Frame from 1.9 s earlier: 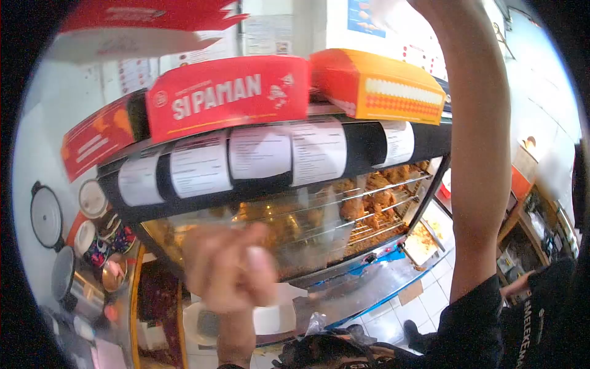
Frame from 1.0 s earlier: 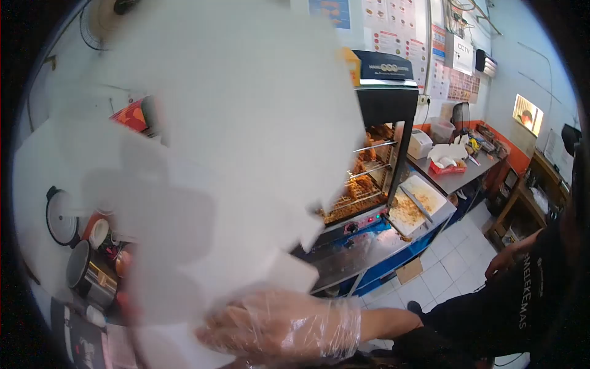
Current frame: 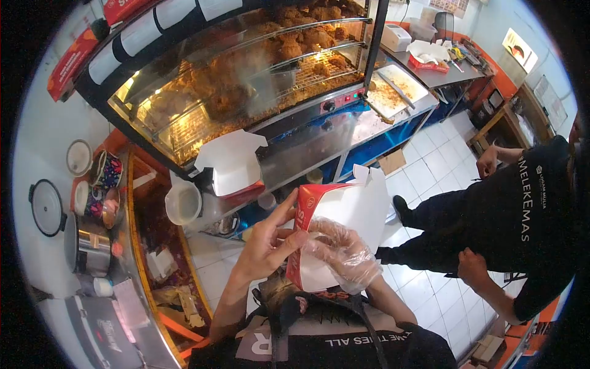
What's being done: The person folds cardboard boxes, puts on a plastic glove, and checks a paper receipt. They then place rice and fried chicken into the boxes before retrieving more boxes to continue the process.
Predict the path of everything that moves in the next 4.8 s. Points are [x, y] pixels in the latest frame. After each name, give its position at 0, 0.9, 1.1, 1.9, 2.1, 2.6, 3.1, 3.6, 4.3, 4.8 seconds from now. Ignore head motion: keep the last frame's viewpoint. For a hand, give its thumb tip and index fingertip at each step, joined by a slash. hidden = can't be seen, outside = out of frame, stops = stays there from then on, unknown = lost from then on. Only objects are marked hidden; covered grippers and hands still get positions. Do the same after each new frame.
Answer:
red and white cardboard box: [323, 221] [288, 198] [286, 199] [291, 184] [291, 180] [291, 175] [290, 172] [291, 161] [321, 163] [310, 156]
red and white cardboard box: [343, 221] [296, 185] [289, 180] [300, 159] [299, 159] [293, 149] [295, 142] [296, 136] [428, 154] [400, 101]
left hand: [305, 234]/[293, 189] [262, 211]/[262, 170] [261, 205]/[264, 164] [270, 197]/[267, 157] [274, 193]/[268, 155] [273, 185]/[271, 148] [275, 185]/[272, 147] [284, 179]/[275, 144] [279, 179]/[267, 165] [294, 197]/[285, 184]
right hand: [306, 245]/[303, 224] [282, 185]/[280, 180] [282, 176]/[278, 175] [280, 170]/[280, 167] [282, 172]/[282, 168] [292, 159]/[289, 158] [293, 152]/[288, 155] [288, 164]/[289, 152] [456, 185]/[457, 176] [394, 142]/[393, 144]

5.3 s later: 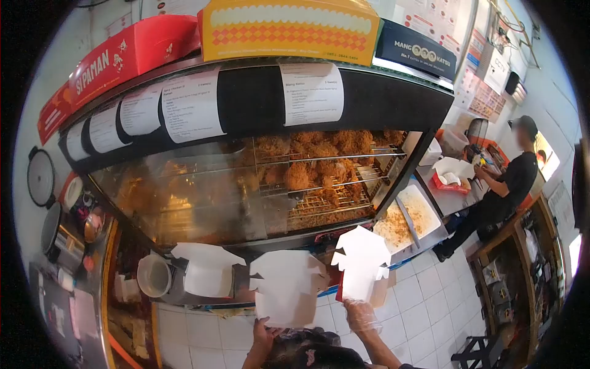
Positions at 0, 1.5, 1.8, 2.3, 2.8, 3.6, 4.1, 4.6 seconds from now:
red and white cardboard box: [286, 288] [290, 296] [285, 292] [301, 300] [307, 299] [312, 300] [329, 295] [326, 307]
left hand: [268, 318]/[268, 313] [263, 324]/[262, 318] [258, 325]/[253, 317] [255, 312]/[262, 299] [256, 292]/[283, 291] [273, 291]/[275, 289] [313, 326]/[310, 323] [318, 329]/[317, 332]
right hand: [348, 303]/[345, 301] [349, 304]/[347, 296] [348, 297]/[354, 278] [340, 283]/[329, 274] [339, 287]/[337, 283] [341, 292]/[338, 285] [343, 291]/[341, 290] [339, 309]/[338, 308]

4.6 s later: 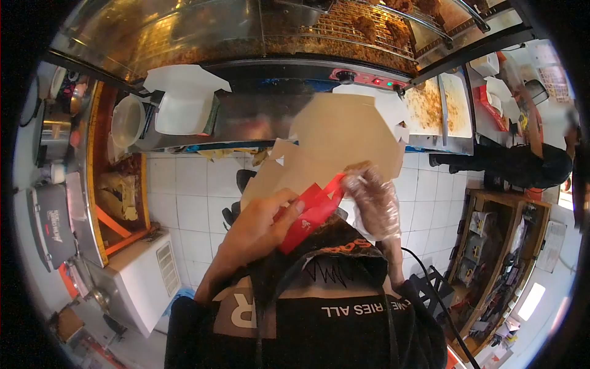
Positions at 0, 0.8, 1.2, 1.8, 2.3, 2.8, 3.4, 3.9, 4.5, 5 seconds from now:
red and white cardboard box: [323, 171] [297, 185] [304, 151] [293, 132] [336, 164] [349, 163] [347, 166] [338, 176] [269, 99] [309, 123]
red and white cardboard box: [383, 106] [383, 106] [383, 106] [383, 106] [383, 106] [383, 106] [383, 106] [383, 106] [383, 106] [390, 136]
left hand: [301, 205]/[298, 207] [300, 202]/[299, 210] [225, 136]/[231, 134] [232, 152]/[232, 133] [294, 152]/[305, 135] [305, 159]/[305, 144] [306, 156]/[293, 135] [304, 160]/[298, 131] [242, 120]/[233, 121] [273, 124]/[257, 116]
right hand: [342, 181]/[340, 177] [332, 195]/[327, 186] [343, 206]/[338, 198] [359, 227]/[356, 192] [341, 135]/[338, 125] [356, 151]/[345, 130] [357, 155]/[355, 138] [329, 164]/[314, 136] [394, 154]/[416, 160] [392, 172]/[394, 168]

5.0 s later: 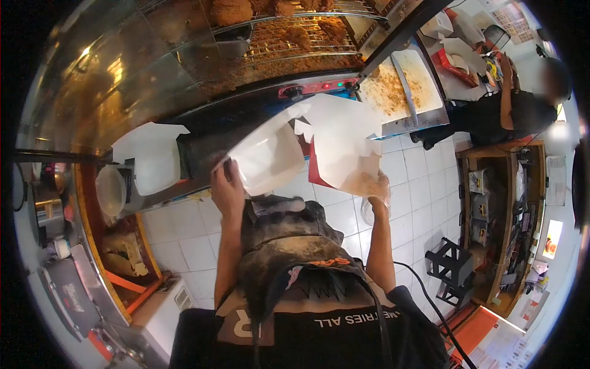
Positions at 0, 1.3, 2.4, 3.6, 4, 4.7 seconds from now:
red and white cardboard box: [267, 152] [239, 122] stops
red and white cardboard box: [343, 146] [318, 166] [305, 194] [407, 203] [388, 212] [349, 216]
left hand: [234, 164]/[219, 160] [253, 170]/[264, 153] [218, 184]/[248, 164] [348, 221]/[348, 220] [343, 229]/[336, 230] [337, 229]/[329, 233]
right hand: [365, 172]/[367, 167] [352, 207]/[360, 184] [338, 184]/[344, 176] [404, 207]/[396, 205] [393, 223]/[387, 216] [353, 228]/[356, 214]

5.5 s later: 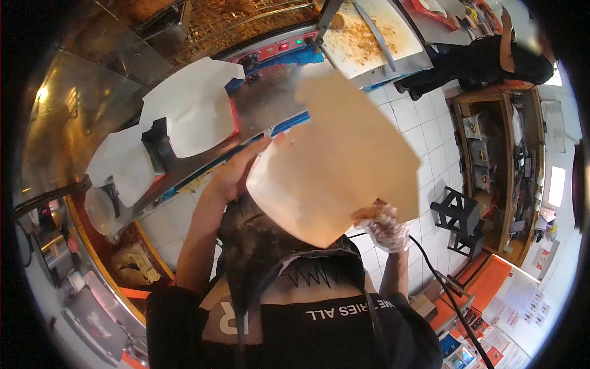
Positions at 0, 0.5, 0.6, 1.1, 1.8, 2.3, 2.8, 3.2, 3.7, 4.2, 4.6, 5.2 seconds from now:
red and white cardboard box: [332, 166] [314, 104] [304, 93] [312, 154] [315, 162] [294, 167] [292, 129] [272, 90] [256, 74] stops
left hand: [266, 139]/[283, 142] [266, 143]/[273, 122] [263, 142]/[271, 125] [266, 150]/[265, 131] [276, 160]/[281, 142] [281, 165]/[266, 141] [241, 144]/[238, 134] [243, 133]/[228, 125] [129, 171]/[107, 164] unknown
right hand: [358, 219]/[356, 213] [410, 231]/[421, 204] [439, 233]/[454, 203] [306, 132]/[299, 124] [327, 153]/[315, 133] [306, 166]/[285, 146] [331, 167]/[354, 153] [307, 99]/[321, 90] [339, 18]/outside unknown

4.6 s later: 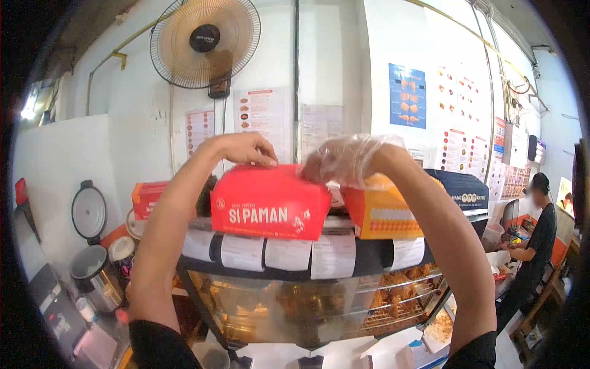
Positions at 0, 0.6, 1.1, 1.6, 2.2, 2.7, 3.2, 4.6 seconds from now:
red and white cardboard box: hidden [272, 165] [272, 166] [274, 166] [275, 167] [258, 87] [534, 243] outside
left hand: [275, 164]/[274, 163] [272, 164]/[268, 167] [273, 163]/[270, 169] [274, 163]/[271, 168] [275, 169]/[272, 169] [255, 71]/[262, 55] [488, 276]/[504, 272] [406, 368]/[412, 365]
right hand: [315, 182]/[303, 177] [320, 180]/[309, 174] [320, 181]/[311, 172] [318, 181]/[312, 174] [314, 178]/[320, 181] [310, 174]/[316, 169] [548, 225]/[523, 208] outside

